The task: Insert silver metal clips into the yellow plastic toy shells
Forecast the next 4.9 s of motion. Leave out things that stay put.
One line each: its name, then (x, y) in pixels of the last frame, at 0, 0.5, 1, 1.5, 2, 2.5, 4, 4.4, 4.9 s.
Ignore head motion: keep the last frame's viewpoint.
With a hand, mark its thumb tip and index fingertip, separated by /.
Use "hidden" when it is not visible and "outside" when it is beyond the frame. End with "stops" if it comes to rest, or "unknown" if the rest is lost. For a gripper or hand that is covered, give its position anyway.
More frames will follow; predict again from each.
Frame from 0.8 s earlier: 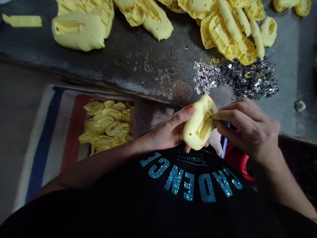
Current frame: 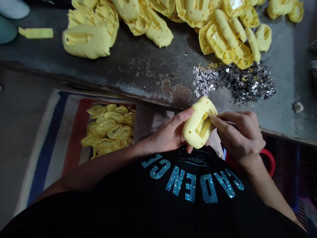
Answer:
yellow plastic toy shell: (200, 123) (201, 127) (201, 127) (207, 129) (206, 127) (174, 111) (182, 112) (181, 111) (193, 126)
small silver metal clip: hidden hidden hidden hidden hidden hidden hidden (211, 106) (206, 115)
left hand: (196, 110)/(214, 114) (198, 114)/(216, 114) (197, 115)/(214, 112) (206, 131)/(210, 113) (202, 140)/(205, 124) (170, 111)/(179, 95) (179, 104)/(188, 93) (176, 102)/(188, 93) (192, 109)/(210, 116)
right hand: (215, 126)/(208, 118) (217, 127)/(209, 122) (218, 131)/(208, 128) (210, 127)/(210, 104) (208, 124)/(216, 103) (206, 104)/(203, 97) (212, 105)/(210, 107) (213, 105)/(212, 107) (208, 116)/(209, 115)

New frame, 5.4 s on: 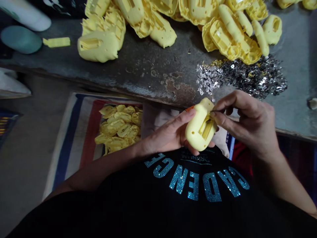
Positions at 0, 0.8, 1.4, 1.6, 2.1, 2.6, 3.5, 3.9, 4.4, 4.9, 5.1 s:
yellow plastic toy shell: (201, 125) (197, 123) (196, 126) (183, 126) (137, 112) hidden hidden hidden hidden hidden hidden
yellow plastic toy shell: (162, 30) (162, 30) (162, 30) (162, 30) (162, 30) (176, 41) (210, 125) (195, 118) (207, 112) (205, 115) (205, 115)
left hand: (198, 106)/(216, 111) (189, 109)/(212, 111) (195, 128)/(200, 107) (179, 132)/(191, 114) (129, 118)/(138, 118) (113, 127)/(103, 117) (210, 115)/(212, 103) (191, 102)/(205, 107) (200, 93)/(216, 103) (198, 98)/(215, 107) (199, 100)/(215, 108)
right hand: (211, 114)/(214, 117) (213, 117)/(202, 114) (200, 121)/(197, 101) (189, 117)/(189, 101) (144, 98)/(138, 81) (169, 51)/(183, 38) (222, 129)/(223, 124) (249, 108)/(244, 109) (240, 104)/(239, 100) (250, 108)/(247, 107) (247, 104)/(244, 103)

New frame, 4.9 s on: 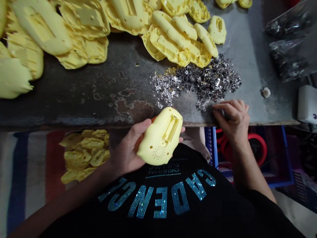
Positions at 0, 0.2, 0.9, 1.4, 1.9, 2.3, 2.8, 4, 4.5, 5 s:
yellow plastic toy shell: (160, 137) (161, 136) (165, 137) (168, 138) (168, 138) (175, 142) (168, 149) (161, 152) (165, 156) (159, 157)
small silver metal clip: hidden hidden (212, 110) (210, 111) (225, 115) (217, 116) (183, 127) (183, 129) hidden hidden
left hand: (151, 118)/(176, 121) (154, 120)/(176, 121) (154, 120)/(178, 121) (155, 120)/(181, 121) (159, 122)/(184, 122) (166, 124)/(191, 123) (161, 127)/(187, 121) (153, 130)/(184, 122) (163, 157)/(177, 127) (154, 164)/(169, 133)
right hand: (215, 109)/(213, 109) (212, 106)/(210, 106) (217, 113)/(214, 113) (212, 112)/(212, 113) (226, 116)/(224, 114) (217, 120)/(215, 119) (188, 130)/(184, 131) (192, 133)/(180, 132) (174, 142)/(177, 129) (170, 139)/(174, 129)

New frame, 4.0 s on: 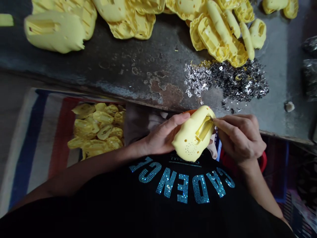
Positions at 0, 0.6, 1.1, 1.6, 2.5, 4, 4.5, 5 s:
yellow plastic toy shell: (194, 134) (197, 137) (190, 138) (189, 134) (185, 127) (186, 129) (187, 128) (185, 98)
left hand: (195, 111)/(211, 114) (197, 138)/(208, 116) (185, 143)/(196, 120) unknown
right hand: (217, 126)/(212, 121) (202, 129)/(207, 118) (197, 126)/(204, 117) (187, 121)/(185, 119) (195, 117)/(203, 122) (199, 117)/(197, 118) (205, 115)/(204, 117) (213, 109)/(210, 111)

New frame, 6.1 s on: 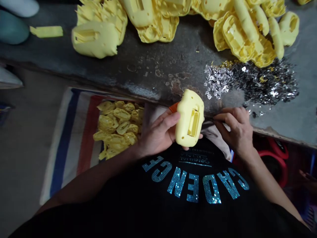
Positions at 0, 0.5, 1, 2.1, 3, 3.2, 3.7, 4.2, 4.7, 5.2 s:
yellow plastic toy shell: (190, 118) (202, 132) (201, 133) (211, 138) (217, 122) (219, 126) (213, 133) (212, 133) (210, 131) (214, 132)
small silver metal clip: hidden hidden hidden hidden (254, 108) (263, 113) (226, 125) (221, 125) (222, 125) hidden
left hand: (180, 111)/(195, 100) (193, 121)/(212, 112) (191, 122)/(210, 113) (219, 148)/(215, 131) (220, 120)/(219, 105) (222, 116)/(224, 115) (221, 120)/(226, 127) (214, 115)/(228, 125) (211, 117)/(225, 119) (213, 133)/(214, 114)
right hand: (215, 118)/(213, 120) (213, 122)/(210, 122) (211, 121)/(214, 124) (216, 134)/(222, 116) (259, 113)/(256, 110) (258, 116)/(259, 114) (228, 132)/(224, 130) (225, 133)/(215, 129) (229, 129)/(220, 127) (223, 129)/(225, 109)

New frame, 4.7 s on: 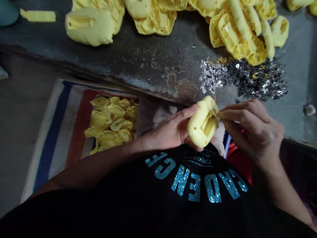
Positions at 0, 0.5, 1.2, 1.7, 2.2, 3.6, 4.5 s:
yellow plastic toy shell: (203, 122) (207, 122) (163, 104) hidden hidden hidden hidden
yellow plastic toy shell: (138, 5) (138, 5) (138, 5) outside (142, 8) (243, 98) (212, 135)
left hand: (204, 105)/(218, 112) (204, 120)/(208, 106) (155, 122)/(168, 105) unknown
right hand: (221, 119)/(212, 116) (216, 120)/(218, 99) (167, 100)/(155, 66) (152, 20)/(147, 10) (145, 24)/(149, 2) (248, 109)/(233, 105) (266, 100)/(265, 97)

